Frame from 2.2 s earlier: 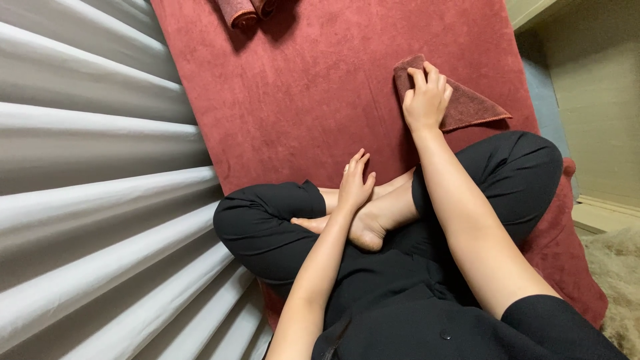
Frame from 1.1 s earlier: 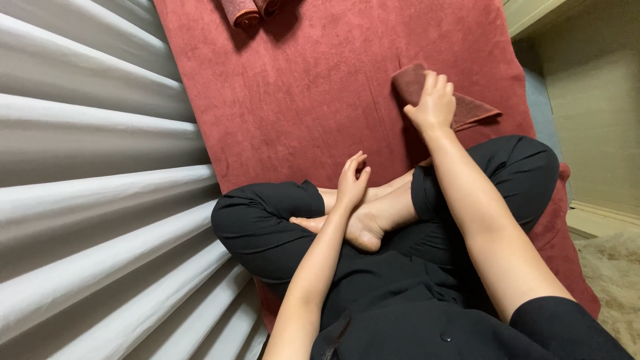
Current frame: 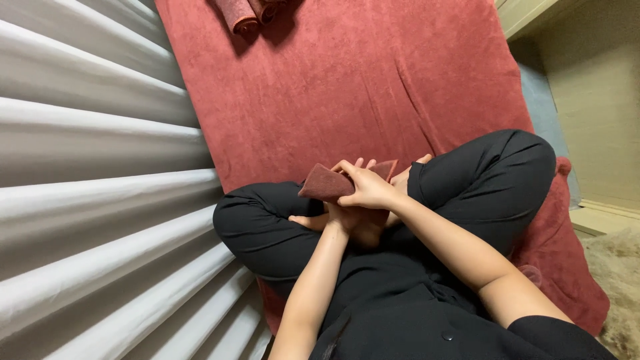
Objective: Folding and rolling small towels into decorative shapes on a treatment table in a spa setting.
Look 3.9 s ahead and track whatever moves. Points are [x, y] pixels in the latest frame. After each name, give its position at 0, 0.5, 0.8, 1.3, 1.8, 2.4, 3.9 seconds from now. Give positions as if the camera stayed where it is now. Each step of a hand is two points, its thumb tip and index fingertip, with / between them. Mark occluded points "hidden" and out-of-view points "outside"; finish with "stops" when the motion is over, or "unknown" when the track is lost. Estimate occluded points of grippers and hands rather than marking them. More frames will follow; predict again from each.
small reddish-brown towel: [345, 184] [356, 173] [360, 175] [364, 171] [359, 169] [363, 171] [356, 174]
left hand: [325, 180]/[327, 162] [335, 166]/[345, 162] [346, 165]/[339, 160] [342, 163]/[346, 164] [320, 156]/[326, 165] [328, 157]/[331, 164] [337, 166]/[333, 158]
right hand: [339, 202]/[331, 174] [358, 168]/[351, 163] [368, 162]/[363, 168] [371, 155]/[373, 162] [374, 153]/[399, 152] [383, 157]/[373, 162] [371, 164]/[369, 143]

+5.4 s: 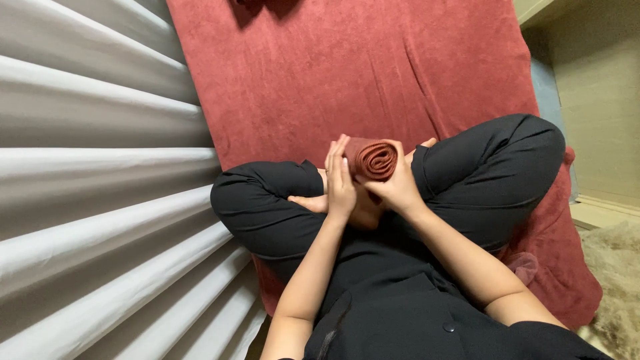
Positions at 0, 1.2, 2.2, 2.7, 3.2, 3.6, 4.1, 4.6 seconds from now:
small reddish-brown towel: [369, 160] [344, 152] [344, 151] [342, 150] [343, 153] [344, 155] [342, 153] [348, 151]
left hand: [343, 160]/[345, 137] [361, 175]/[331, 147] [343, 160]/[334, 133] [343, 159]/[331, 133] [348, 161]/[344, 153] [346, 165]/[346, 159] [348, 163]/[341, 158] [348, 156]/[348, 165]
right hand: [358, 178]/[375, 138] [367, 174]/[362, 169] [358, 170]/[356, 163] [355, 165]/[354, 162] [356, 162]/[356, 160] [352, 162]/[355, 160] [351, 165]/[354, 161] [369, 155]/[366, 154]

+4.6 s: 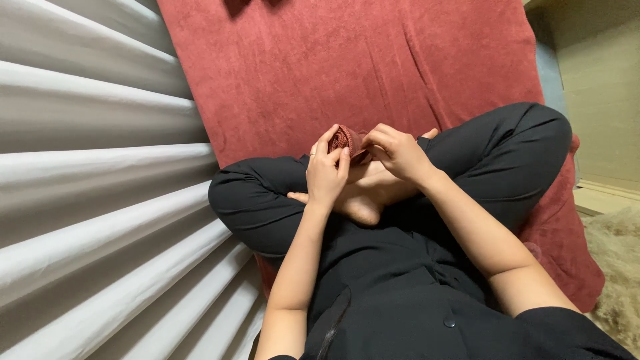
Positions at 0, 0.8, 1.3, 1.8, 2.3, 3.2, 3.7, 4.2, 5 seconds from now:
left hand: [347, 150]/[347, 158] [344, 159]/[344, 153] [349, 166]/[349, 154] [358, 166]/[357, 159] [358, 156]/[356, 151] [356, 155]/[353, 152] [340, 143]/[338, 144] [356, 157]/[356, 150] [355, 163]/[356, 154]
right hand: [369, 147]/[366, 147] [362, 153]/[352, 153] [353, 152]/[357, 143] [364, 156]/[369, 138] [364, 153]/[372, 148] [365, 159]/[373, 155] [362, 171]/[370, 169] [368, 149]/[370, 142] [371, 163]/[357, 160]

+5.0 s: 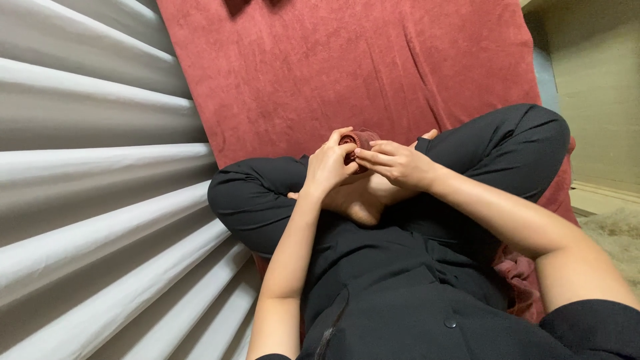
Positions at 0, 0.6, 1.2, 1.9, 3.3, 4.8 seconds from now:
left hand: [356, 164]/[357, 154] [362, 166]/[366, 152] [360, 161]/[366, 148] [362, 158]/[359, 132] [382, 168]/[369, 128] [352, 134]/[336, 118]
right hand: [373, 164]/[359, 160] [379, 158]/[369, 151] [364, 163]/[373, 151] [382, 171]/[379, 166] [383, 163]/[385, 158] [371, 149]/[377, 119]

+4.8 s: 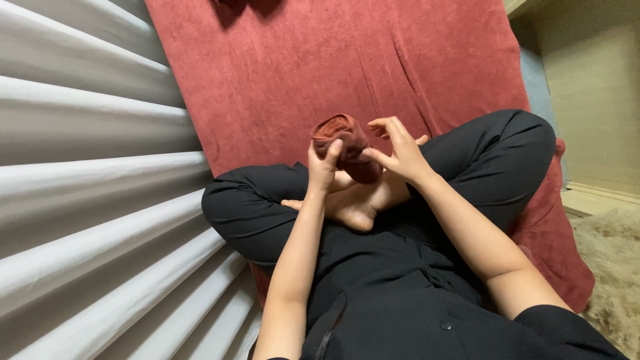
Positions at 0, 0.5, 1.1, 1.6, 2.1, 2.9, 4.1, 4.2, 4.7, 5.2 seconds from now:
small reddish-brown towel: [346, 147] [336, 152] [330, 154] [336, 149] [341, 171] [370, 215] [328, 126] [328, 125] [331, 121] [337, 119]
left hand: [345, 139]/[329, 124] [330, 137]/[305, 126] [321, 132]/[298, 124] [286, 137]/[293, 118] [339, 167]/[329, 141] [398, 214]/[392, 176] [319, 130]/[311, 128] [316, 131]/[307, 130] [275, 124]/[267, 129] [262, 123]/[253, 130]
right hand: [363, 154]/[369, 125] [346, 190]/[347, 149] [343, 196]/[344, 150] [349, 194]/[345, 155] [358, 189]/[362, 151] [364, 176]/[368, 173] [346, 129]/[359, 98] [345, 136]/[357, 94] [371, 120]/[374, 77] [384, 101]/[402, 86]

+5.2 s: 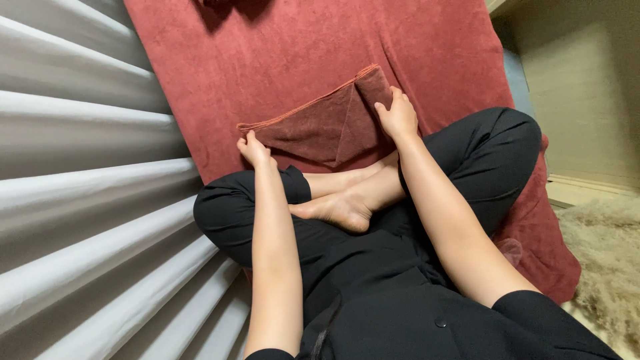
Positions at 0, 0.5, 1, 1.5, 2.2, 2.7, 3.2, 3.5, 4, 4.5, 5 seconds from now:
small reddish-brown towel: [328, 123] [322, 123] [316, 130] [316, 130] [317, 130] [314, 131] [311, 134] [309, 133] [306, 133] [300, 134] [297, 136]
left hand: [251, 130]/[242, 136] [240, 135]/[237, 136] [350, 109]/[349, 98] [356, 103]/[356, 100] [345, 111]/[344, 108] [364, 105]/[331, 105] [339, 110]/[320, 112] [333, 111]/[319, 114] [328, 114]/[315, 113] [347, 129]/[336, 115] [337, 136]/[324, 118]
right hand: [374, 104]/[390, 89] [371, 111]/[385, 97] [365, 119]/[371, 103] [360, 119]/[363, 113] [356, 134]/[372, 120] [362, 123]/[364, 122] [342, 150]/[353, 129] [345, 159]/[359, 141] [339, 163]/[346, 144] [334, 172]/[338, 151] [327, 170]/[329, 163]

